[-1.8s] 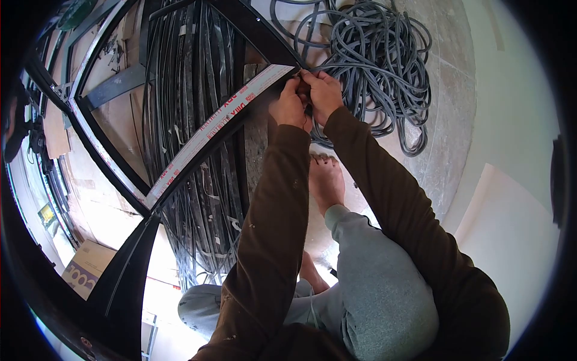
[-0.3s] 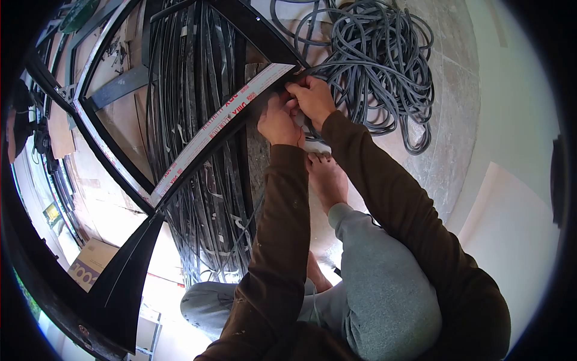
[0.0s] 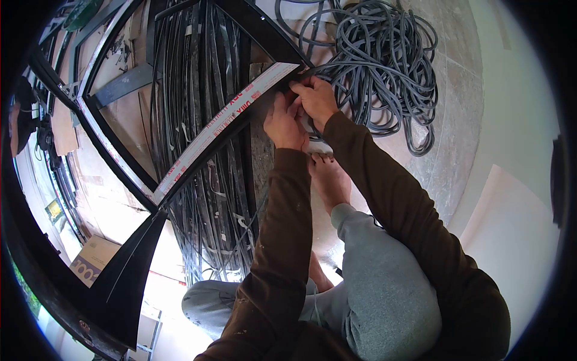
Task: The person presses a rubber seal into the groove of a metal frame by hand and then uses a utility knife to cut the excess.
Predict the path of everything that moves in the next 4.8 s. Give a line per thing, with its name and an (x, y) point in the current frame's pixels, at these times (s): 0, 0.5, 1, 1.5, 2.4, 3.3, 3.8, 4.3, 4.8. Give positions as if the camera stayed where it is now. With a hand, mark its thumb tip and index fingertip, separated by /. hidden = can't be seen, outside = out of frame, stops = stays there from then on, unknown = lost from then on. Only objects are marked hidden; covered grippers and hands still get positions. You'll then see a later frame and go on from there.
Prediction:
long dark rubber seal strip: (298, 79) (299, 80) (297, 80) (285, 88) (275, 101) (297, 82) (303, 75) (306, 72) (308, 72)
left hand: (279, 95)/(284, 89) (285, 95)/(286, 92) (283, 95)/(288, 92) (262, 105)/(272, 100) (260, 144)/(229, 134) (279, 129)/(265, 124) (287, 85)/(298, 89) (294, 82)/(304, 86) (302, 76)/(307, 83)
right hand: (291, 84)/(293, 88) (293, 85)/(293, 88) (292, 85)/(292, 89) (278, 96)/(282, 100) (258, 113)/(272, 108) (288, 91)/(288, 95) (303, 75)/(301, 82) (309, 73)/(308, 80) (311, 70)/(311, 78)

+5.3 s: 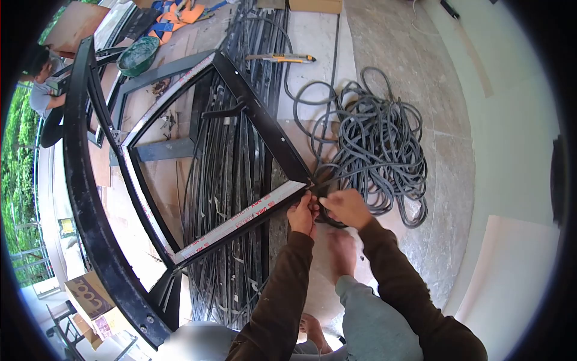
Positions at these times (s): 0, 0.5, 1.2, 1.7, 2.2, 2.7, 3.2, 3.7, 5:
yellow and grey utility knife: (287, 59) (287, 59) (309, 73) (340, 199) (343, 201) (343, 198) (343, 198) (352, 190) (338, 193)
right hand: (325, 198)/(328, 203) (295, 89)/(300, 83) (305, 84)/(307, 71) (348, 210)/(345, 193) (354, 211)/(346, 194) (353, 205)/(346, 191) (354, 204)/(347, 191) (349, 198)/(349, 182) (342, 197)/(341, 181)

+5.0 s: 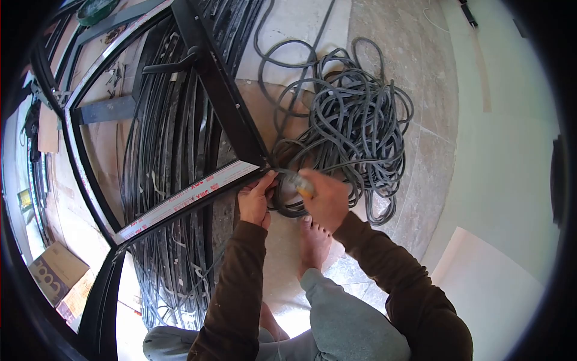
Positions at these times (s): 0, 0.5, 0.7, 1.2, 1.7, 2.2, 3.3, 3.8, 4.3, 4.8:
right hand: (303, 189)/(304, 170) (304, 205)/(311, 194) (303, 203)/(311, 193) (304, 201)/(311, 191) (304, 197)/(311, 189) (305, 195)/(313, 187) unknown

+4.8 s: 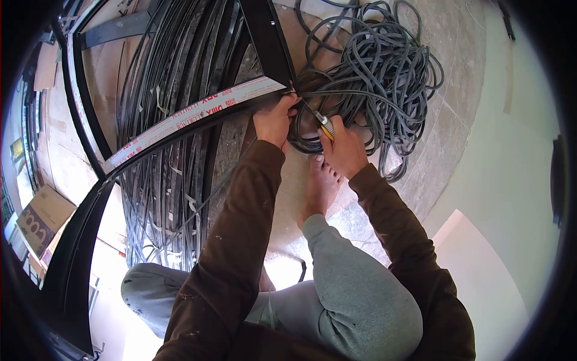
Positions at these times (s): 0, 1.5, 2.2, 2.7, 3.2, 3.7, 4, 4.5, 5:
yellow and grey utility knife: (326, 126) (324, 124) (326, 126) (316, 88) (321, 85) (324, 124) (327, 126) stops
right hand: (323, 132)/(332, 127) (321, 129)/(331, 125) (323, 133)/(332, 126) (306, 101)/(313, 91) (308, 99)/(314, 93) (320, 131)/(329, 121) (324, 133)/(332, 124) (329, 134)/(337, 122) (329, 136)/(337, 123)

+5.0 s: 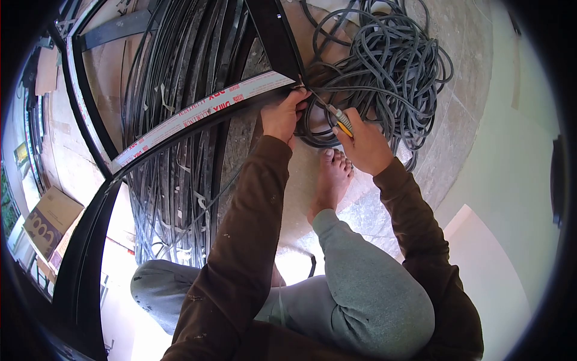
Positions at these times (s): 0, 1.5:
yellow and grey utility knife: (341, 121) (350, 109)
right hand: (340, 131)/(347, 118) (333, 116)/(339, 105)

